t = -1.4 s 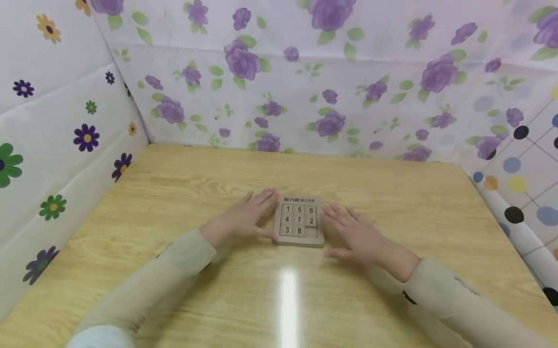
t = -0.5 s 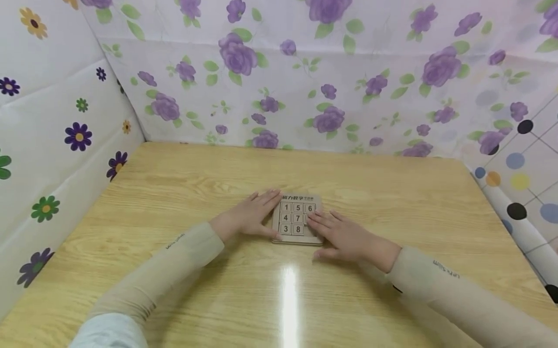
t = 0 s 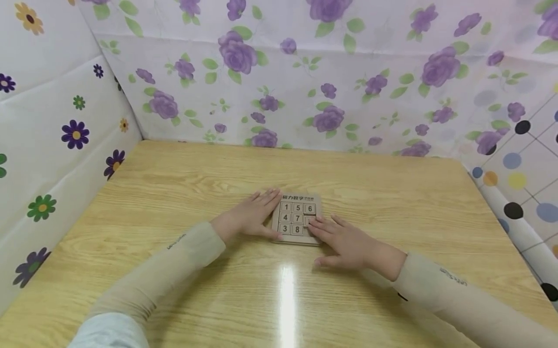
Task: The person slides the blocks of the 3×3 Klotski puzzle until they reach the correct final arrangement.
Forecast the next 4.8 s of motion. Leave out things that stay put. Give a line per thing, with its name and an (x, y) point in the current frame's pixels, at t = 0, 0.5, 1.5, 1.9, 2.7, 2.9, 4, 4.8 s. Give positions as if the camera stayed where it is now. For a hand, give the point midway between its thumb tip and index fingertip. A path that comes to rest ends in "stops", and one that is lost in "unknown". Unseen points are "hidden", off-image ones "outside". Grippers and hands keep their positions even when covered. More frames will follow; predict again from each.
right hand: (307, 241) (308, 249) (305, 232) (303, 230) (301, 222) unknown

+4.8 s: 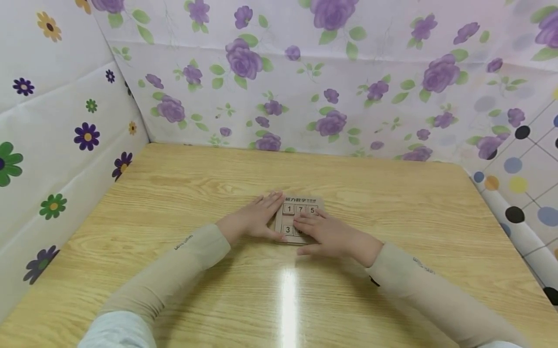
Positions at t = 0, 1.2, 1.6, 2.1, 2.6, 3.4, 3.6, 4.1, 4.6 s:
wooden tile number 7: (301, 210) (301, 210) (300, 210) (290, 209) stops
right hand: (291, 234) (286, 235) (293, 224) (282, 226) (289, 233) (292, 224) (301, 230) (298, 235) (302, 223)

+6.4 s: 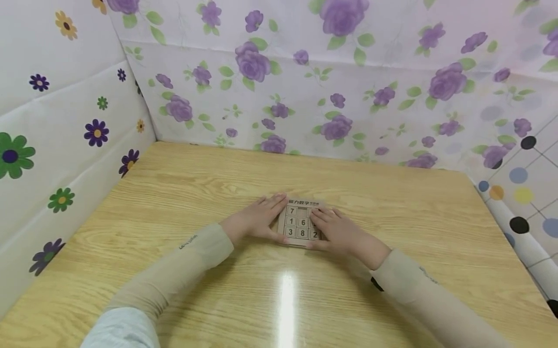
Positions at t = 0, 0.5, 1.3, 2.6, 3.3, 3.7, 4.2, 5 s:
wooden tile number 4: (315, 213) (316, 213) hidden (316, 214) (317, 224) hidden hidden hidden
wooden tile number 6: (303, 222) (303, 222) (304, 213) (304, 212) (304, 212) (305, 212) (314, 212) hidden
right hand: (304, 227) (305, 233) (298, 227) (305, 227) (309, 238) (302, 229) (303, 227) (289, 222)

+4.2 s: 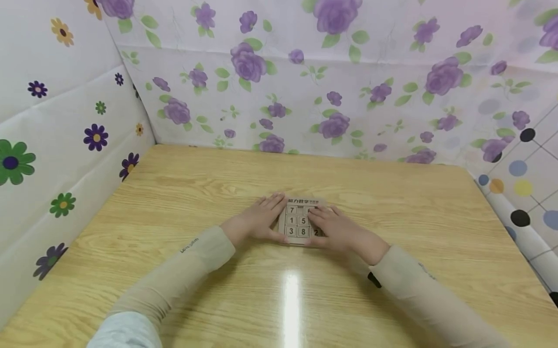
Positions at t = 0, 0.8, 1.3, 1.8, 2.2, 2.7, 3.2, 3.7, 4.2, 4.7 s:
wooden tile number 1: (291, 220) (291, 220) (291, 220) (292, 220) (291, 216) (291, 210) stops
wooden tile number 3: (291, 231) (291, 231) (291, 231) (291, 231) (291, 231) (291, 231) (291, 225) (291, 219) stops
wooden tile number 7: (292, 210) (293, 210) (303, 210) stops
wooden tile number 8: (303, 232) (303, 232) (303, 232) (303, 232) (303, 232) (303, 232) (303, 232) (303, 232) (300, 230) (291, 229)
right hand: (302, 225) (288, 221) (295, 223) (292, 233) (288, 230) (288, 231) unknown

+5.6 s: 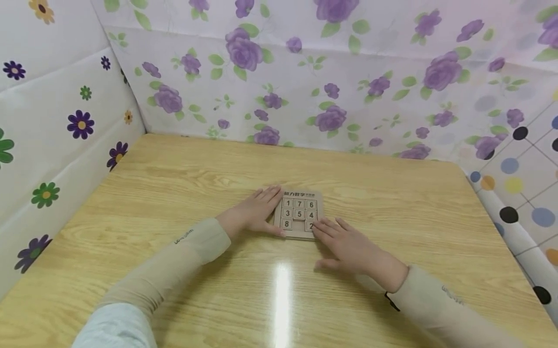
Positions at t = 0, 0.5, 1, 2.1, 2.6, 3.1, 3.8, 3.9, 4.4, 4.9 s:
wooden tile number 3: (288, 214) (288, 214) (288, 214) (288, 214) (288, 214) (290, 214) (302, 215) stops
wooden tile number 4: (311, 216) (311, 216) (313, 219) hidden (314, 227) hidden hidden hidden hidden hidden
wooden tile number 5: (299, 215) (299, 215) (299, 215) (302, 215) (313, 215) hidden hidden hidden hidden hidden

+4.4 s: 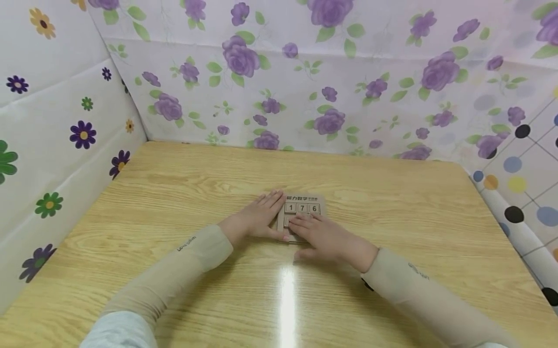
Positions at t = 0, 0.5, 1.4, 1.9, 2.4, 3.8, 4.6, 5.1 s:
wooden tile number 4: hidden hidden hidden hidden (315, 231) (302, 230) stops

